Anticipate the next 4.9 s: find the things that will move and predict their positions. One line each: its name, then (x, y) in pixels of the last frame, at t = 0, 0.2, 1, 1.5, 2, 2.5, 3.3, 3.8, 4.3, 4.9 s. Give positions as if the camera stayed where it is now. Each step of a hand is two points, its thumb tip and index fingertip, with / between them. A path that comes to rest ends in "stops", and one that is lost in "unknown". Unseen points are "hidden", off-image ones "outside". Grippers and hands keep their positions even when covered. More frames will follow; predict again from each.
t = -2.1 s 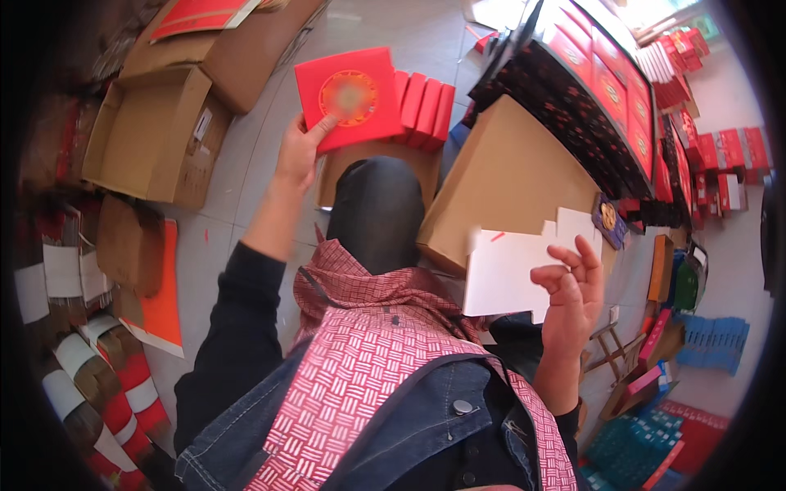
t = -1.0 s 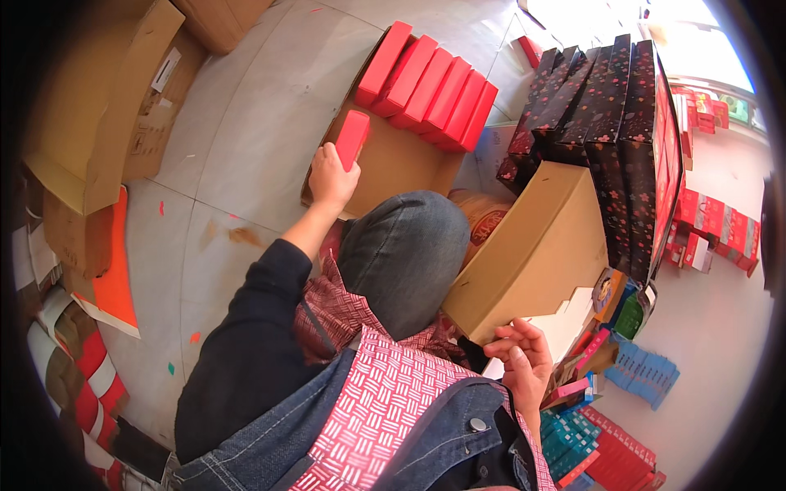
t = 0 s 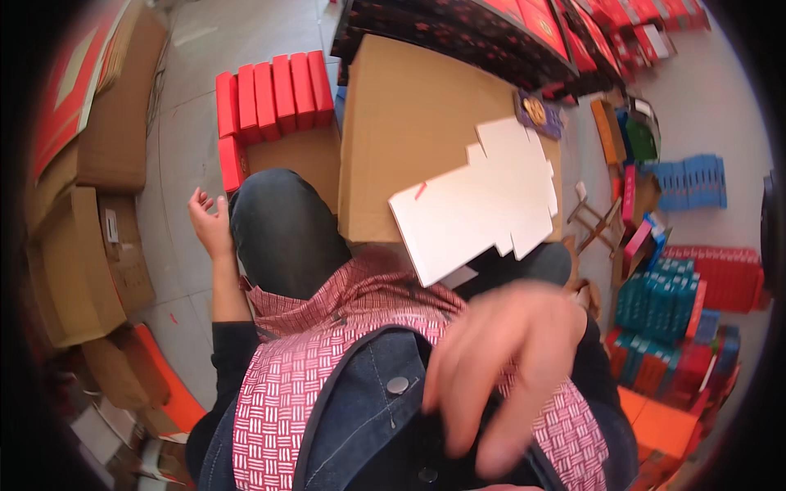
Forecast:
red folding gift box with white inside: (479, 203) (479, 203) (493, 214) (497, 218) (503, 215) (559, 242) (515, 231) (456, 158) (452, 188) (489, 251)
left hand: (218, 197)/(196, 190) (196, 201)/(182, 191) (377, 242)/(396, 223) (404, 242)/(414, 237) (417, 237)/(419, 230) (523, 251)/(526, 247) (448, 221)/(441, 191) (452, 104)/(466, 57) (388, 174)/(378, 112) (475, 251)/(474, 234)
right hand: (513, 398)/(490, 395) (462, 287)/(468, 253) (452, 269)/(453, 261) (450, 280)/(461, 274) (446, 282)/(452, 285) (478, 319)/(481, 288) (557, 298)/(557, 285) (579, 212)/(541, 198) (541, 180)/(533, 172) (539, 232)/(532, 225)

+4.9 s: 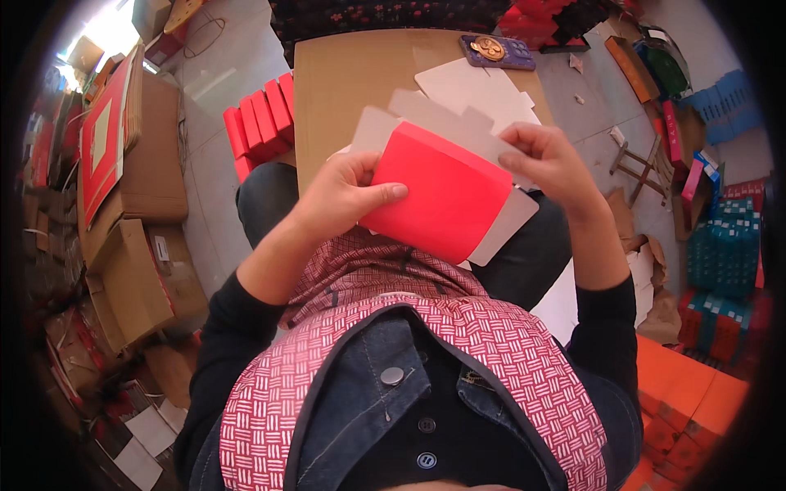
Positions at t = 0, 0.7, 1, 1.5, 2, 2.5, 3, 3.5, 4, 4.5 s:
red folding gift box with white inside: (440, 190) (427, 213) (425, 220) (415, 226) (412, 226) (411, 225) (413, 233) (405, 236) (400, 237) (396, 240)
left hand: (402, 188)/(407, 173) (414, 208)/(408, 162) (409, 215)/(402, 179) (407, 212)/(391, 178) (406, 206)/(406, 198) (402, 210)/(393, 185) (403, 222)/(390, 196) (397, 221)/(376, 195) (388, 215)/(391, 216) (387, 218)/(385, 221)
right hand: (501, 157)/(493, 153) (453, 162)/(433, 165) (453, 170)/(435, 170) (438, 189)/(422, 174) (438, 191)/(425, 177) (434, 192)/(425, 175) (431, 199)/(421, 180) (428, 201)/(417, 183) (428, 212)/(413, 185) (426, 220)/(411, 196)

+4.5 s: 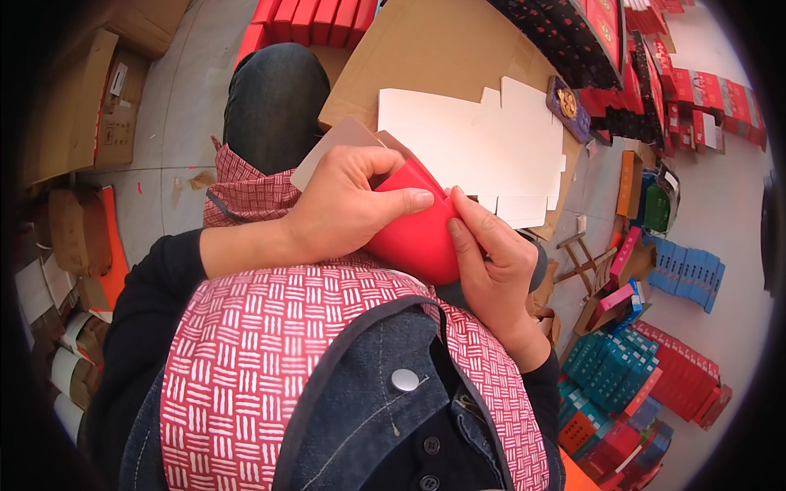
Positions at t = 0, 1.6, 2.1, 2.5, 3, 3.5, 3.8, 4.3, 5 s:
red folding gift box with white inside: (415, 225) (445, 166) (435, 167) (419, 166) (419, 173) (431, 196) (435, 200) (432, 200) (420, 194)
left hand: (423, 198)/(414, 198) (421, 138)/(425, 87) (425, 95)/(440, 86) (416, 83)/(432, 85) (416, 94)/(430, 95) (433, 119)/(439, 111) (436, 127)/(434, 101) (433, 134)/(446, 106) (429, 123)/(431, 123)
right hand: (455, 222)/(458, 192) (496, 176)/(517, 142) (498, 170)/(496, 147) (490, 152)/(479, 142) (490, 153)/(496, 150) (486, 137)/(469, 132) (476, 144)/(465, 132) (471, 142)/(465, 125) (498, 169)/(485, 162)

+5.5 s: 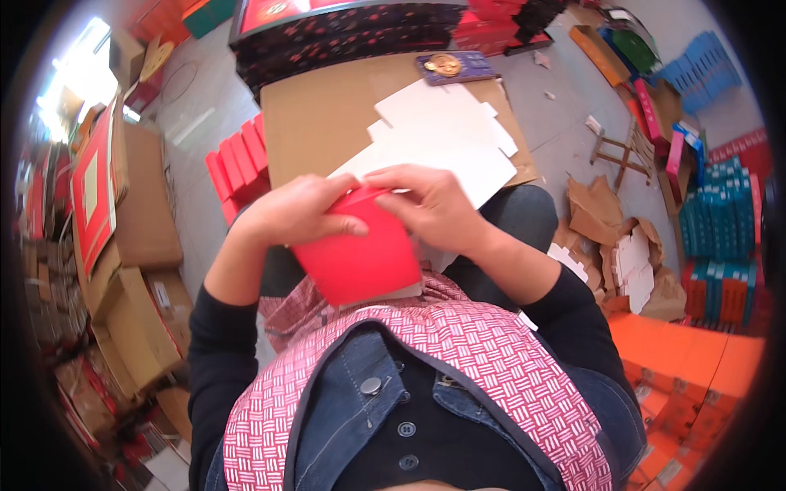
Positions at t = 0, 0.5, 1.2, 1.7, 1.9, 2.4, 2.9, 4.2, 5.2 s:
red folding gift box with white inside: (360, 252) (319, 157) (299, 156) (258, 178) (261, 173) (289, 156) (348, 165) (386, 257) (390, 260)
cardboard carton of wrapped snacks: hidden (494, 118) (534, 141) (533, 177) stops
yellow snack packet: hidden (474, 153) (474, 153) (542, 233) (544, 244) (544, 244) hidden hidden hidden
white and pink snack packet: hidden hidden hidden hidden (498, 246) (496, 241) (506, 132) hidden hidden
left hand: (355, 221)/(353, 188) (291, 146)/(308, 145) (277, 148)/(300, 149) (244, 163)/(257, 156) (243, 153)/(261, 152) (267, 149)/(294, 148) (305, 159)/(325, 150) (331, 208)/(360, 210) (362, 230)/(338, 197)
right hand: (381, 201)/(367, 182) (526, 155)/(527, 149) (520, 198)/(519, 201) (530, 255)/(532, 256) (503, 250)/(510, 247) (491, 245)/(496, 244) (511, 130)/(515, 107) (422, 202)/(415, 207) (395, 211)/(369, 196)

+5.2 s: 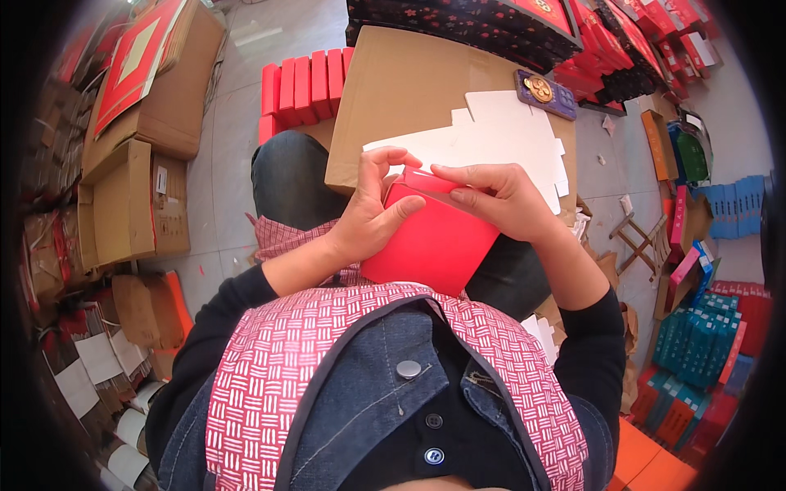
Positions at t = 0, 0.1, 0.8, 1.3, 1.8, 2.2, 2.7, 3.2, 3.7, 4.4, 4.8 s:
red folding gift box with white inside: (430, 239) (430, 239) (423, 240) (424, 240) (425, 241) (422, 235) (417, 240) stops
left hand: (421, 199)/(408, 158) (422, 205)/(410, 159) (421, 211)/(406, 187) (421, 211)/(415, 179) (424, 205)/(407, 189) (411, 197)/(394, 187) (409, 204)/(400, 188) (430, 208)/(423, 192) (447, 204)/(445, 198) (456, 204)/(452, 198) (454, 205)/(453, 199)
right hand: (455, 196)/(436, 171) (455, 196)/(435, 171) (448, 195)/(432, 174) (444, 196)/(429, 177) (443, 196)/(427, 183) (494, 193)/(490, 188) (476, 193)/(471, 187) (463, 192)/(457, 191) (472, 199)/(464, 192) (476, 208)/(471, 194) (474, 209)/(466, 191)

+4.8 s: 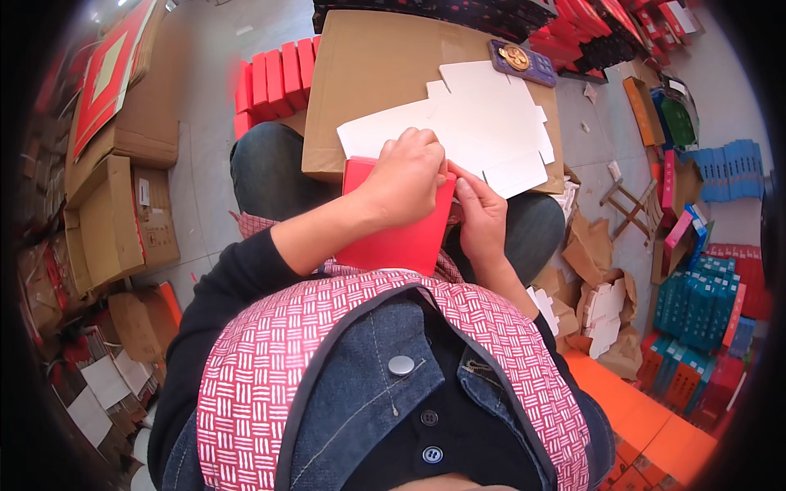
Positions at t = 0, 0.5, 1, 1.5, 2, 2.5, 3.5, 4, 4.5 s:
red folding gift box with white inside: (395, 221) (395, 221) (402, 222) (395, 219) (388, 221) (388, 220) (226, 110) (272, 125) (270, 130)
left hand: (437, 179)/(434, 173) (438, 177)/(436, 174) (432, 155)/(435, 147) (373, 179)/(378, 169) (380, 186)/(370, 157) (376, 186)/(365, 161) (223, 132)/(209, 133) (282, 142)/(261, 146) (282, 162)/(270, 168)
right hand: (458, 182)/(448, 165) (458, 179)/(449, 170) (466, 180)/(460, 175) (459, 185)/(454, 178) (432, 203)/(439, 169) (432, 201)/(441, 158) (405, 151)/(400, 136) (393, 150)/(385, 142) (407, 158)/(395, 150)

